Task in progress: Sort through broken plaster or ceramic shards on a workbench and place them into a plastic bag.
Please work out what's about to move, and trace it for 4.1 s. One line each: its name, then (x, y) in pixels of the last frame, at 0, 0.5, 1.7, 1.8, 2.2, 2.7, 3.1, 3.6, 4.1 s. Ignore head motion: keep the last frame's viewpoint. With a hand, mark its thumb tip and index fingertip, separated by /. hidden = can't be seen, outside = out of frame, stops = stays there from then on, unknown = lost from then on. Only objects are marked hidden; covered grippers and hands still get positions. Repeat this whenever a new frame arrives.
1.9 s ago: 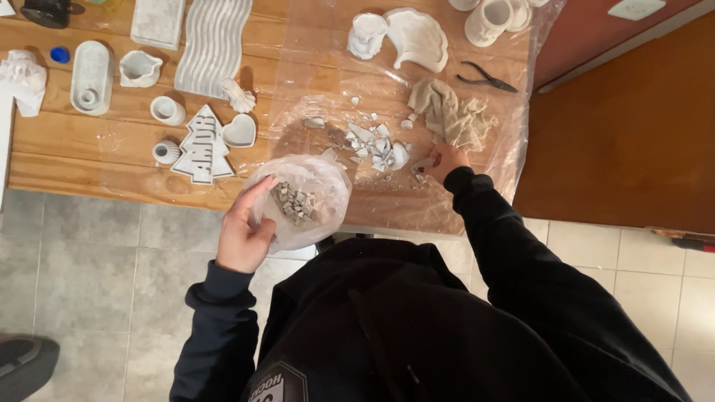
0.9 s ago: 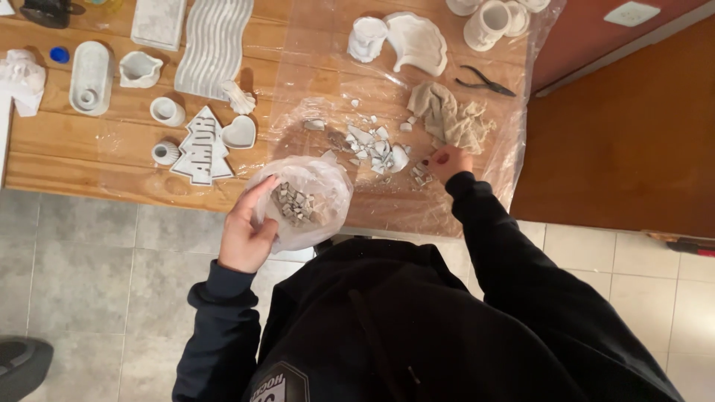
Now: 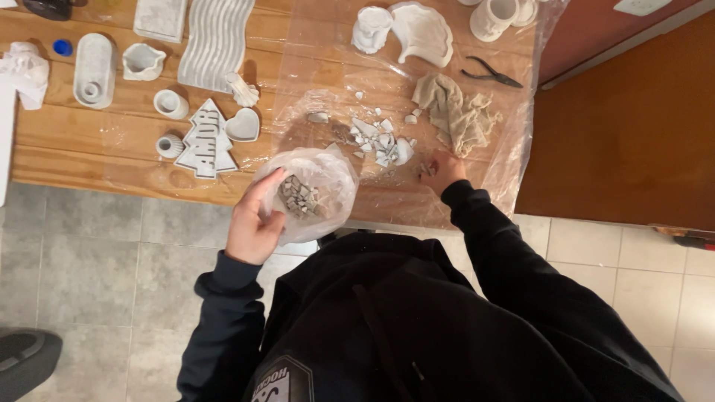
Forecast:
bunch of small plaster shards: (427, 170) (318, 193) hidden hidden hidden hidden hidden hidden hidden
right hand: (422, 175)/(430, 166) (325, 198)/(323, 176) (438, 157)/(443, 151) (435, 155)/(441, 148) (437, 156)/(443, 151) (448, 158)/(444, 147) (442, 158)/(447, 155) (432, 162)/(437, 152) (415, 169)/(420, 162)

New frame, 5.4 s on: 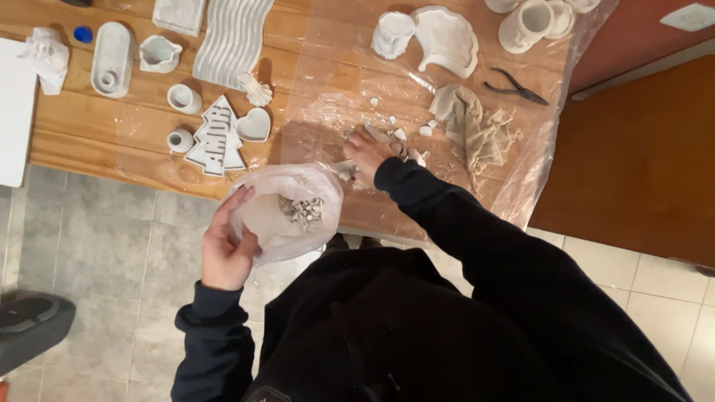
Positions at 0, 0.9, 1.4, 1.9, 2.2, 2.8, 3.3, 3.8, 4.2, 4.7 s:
bunch of flat plaster shards: (345, 169) (432, 186) (427, 193) stops
left hand: (250, 237)/(244, 191) (256, 235)/(257, 188) (254, 235)/(256, 188) (256, 233)/(258, 189) (255, 234)/(259, 188) (259, 234)/(260, 188) (258, 233)/(265, 189) (260, 233)/(267, 190) (258, 233)/(260, 186) (261, 230)/(261, 184)
right hand: (355, 172)/(351, 156) (432, 179)/(446, 167) (443, 173)/(457, 168) (455, 167)/(463, 169) (442, 179)/(453, 170) (437, 177)/(445, 172) (448, 176)/(453, 176) (436, 189)/(440, 177) (438, 191)/(446, 183) (436, 189)/(451, 188)

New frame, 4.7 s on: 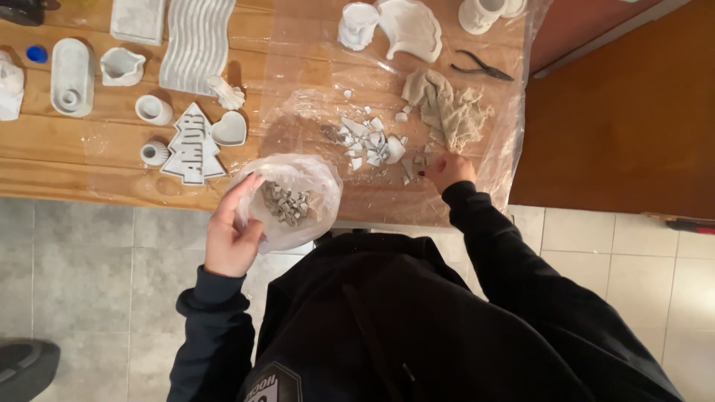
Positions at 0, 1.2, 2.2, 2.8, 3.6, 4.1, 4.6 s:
bunch of flat plaster shards: (414, 166) (414, 166) (414, 166) (427, 168) (426, 165) (300, 185) hidden
left hand: (256, 222)/(252, 176) (255, 224)/(252, 177) (256, 224)/(256, 178) (259, 224)/(256, 177) (269, 215)/(267, 171) (260, 214)/(261, 167) (252, 224)/(251, 177)
right hand: (422, 171)/(436, 169) (445, 159)/(449, 159) (445, 166)/(448, 163) (409, 186)/(431, 150) (418, 165)/(423, 161) (299, 196)/(297, 178) (357, 129)/(357, 127)

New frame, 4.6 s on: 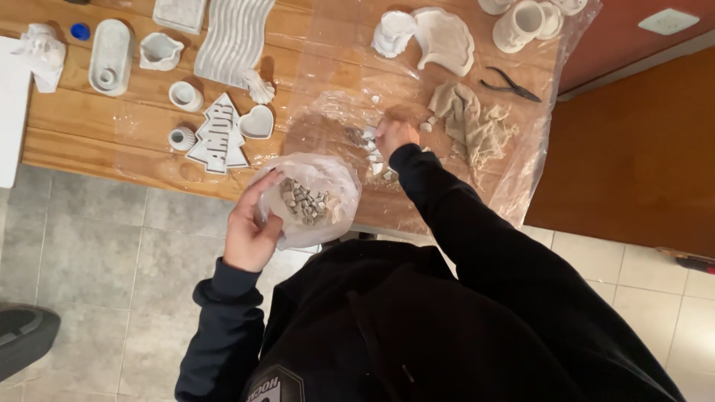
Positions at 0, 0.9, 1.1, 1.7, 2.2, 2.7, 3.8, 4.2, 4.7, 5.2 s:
left hand: (272, 221)/(277, 175) (279, 218)/(284, 174) (276, 221)/(282, 176) (276, 221)/(280, 176) (279, 221)/(283, 176) (279, 221)/(285, 178) (279, 222)/(284, 177) (278, 222)/(283, 178) (291, 215)/(295, 171) (285, 217)/(292, 173)
right hand: (379, 136)/(379, 134) (443, 176)/(455, 169) (447, 175)/(456, 168) (468, 170)/(463, 165) (464, 175)/(472, 175) (456, 173)/(459, 173) (443, 185)/(447, 179) (448, 176)/(451, 175) (452, 173)/(449, 165) (434, 142)/(433, 137)

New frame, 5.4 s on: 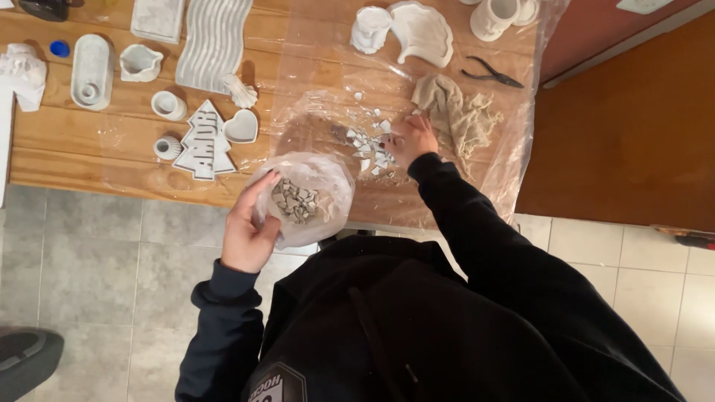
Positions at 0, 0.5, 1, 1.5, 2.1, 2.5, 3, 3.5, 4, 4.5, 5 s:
left hand: (271, 220)/(273, 174) (272, 220)/(273, 175) (272, 221)/(274, 175) (273, 218)/(276, 174) (272, 218)/(274, 173) (276, 216)/(276, 173) (283, 213)/(285, 168) (286, 210)/(286, 166) (282, 209)/(284, 165) (276, 215)/(276, 171) (277, 211)/(276, 166)
right hand: (388, 144)/(393, 133) (384, 153)/(386, 145) (449, 175)/(446, 169) (442, 177)/(446, 173) (449, 175)/(449, 172) (421, 187)/(434, 164) (422, 184)/(424, 175) (426, 163)/(430, 164) (359, 154)/(361, 140) (377, 136)/(390, 123) (357, 140)/(361, 136)

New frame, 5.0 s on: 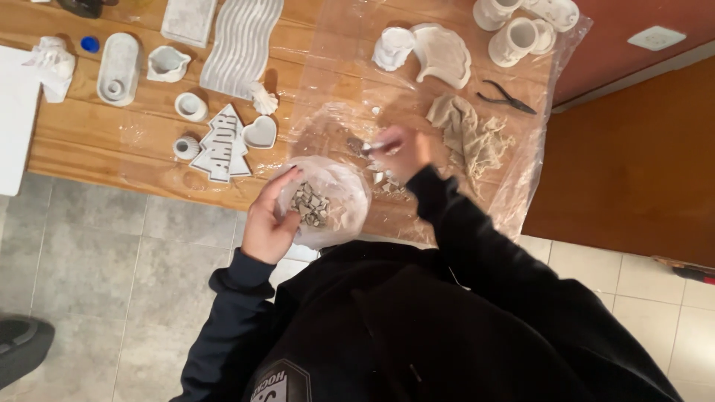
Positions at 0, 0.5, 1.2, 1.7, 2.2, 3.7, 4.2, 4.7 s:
right hand: (373, 150)/(377, 146) (369, 132)/(377, 105) (387, 172)/(381, 166) (343, 188)/(334, 183) (401, 181)/(402, 148) (444, 181)/(451, 176) (443, 176)/(458, 168) (441, 182)/(450, 178)

